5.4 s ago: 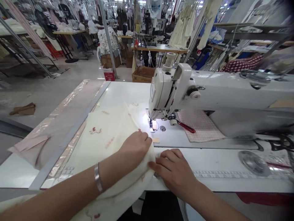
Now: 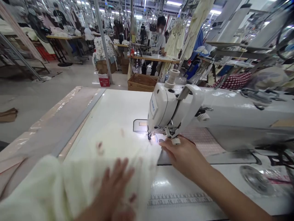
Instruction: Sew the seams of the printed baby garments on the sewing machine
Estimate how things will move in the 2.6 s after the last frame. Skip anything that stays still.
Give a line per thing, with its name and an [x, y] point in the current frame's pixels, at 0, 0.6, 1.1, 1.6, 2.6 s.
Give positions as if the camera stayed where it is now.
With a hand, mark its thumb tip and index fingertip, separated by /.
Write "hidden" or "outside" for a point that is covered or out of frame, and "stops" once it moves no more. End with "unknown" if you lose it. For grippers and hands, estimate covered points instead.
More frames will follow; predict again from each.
cream printed baby garment: [106, 175] [119, 186] [121, 181] [123, 177] [129, 171]
right hand: [162, 145]/[156, 146] [157, 166]/[151, 148] [157, 161]/[156, 144] [156, 156]/[155, 140] [166, 135]/[157, 132]

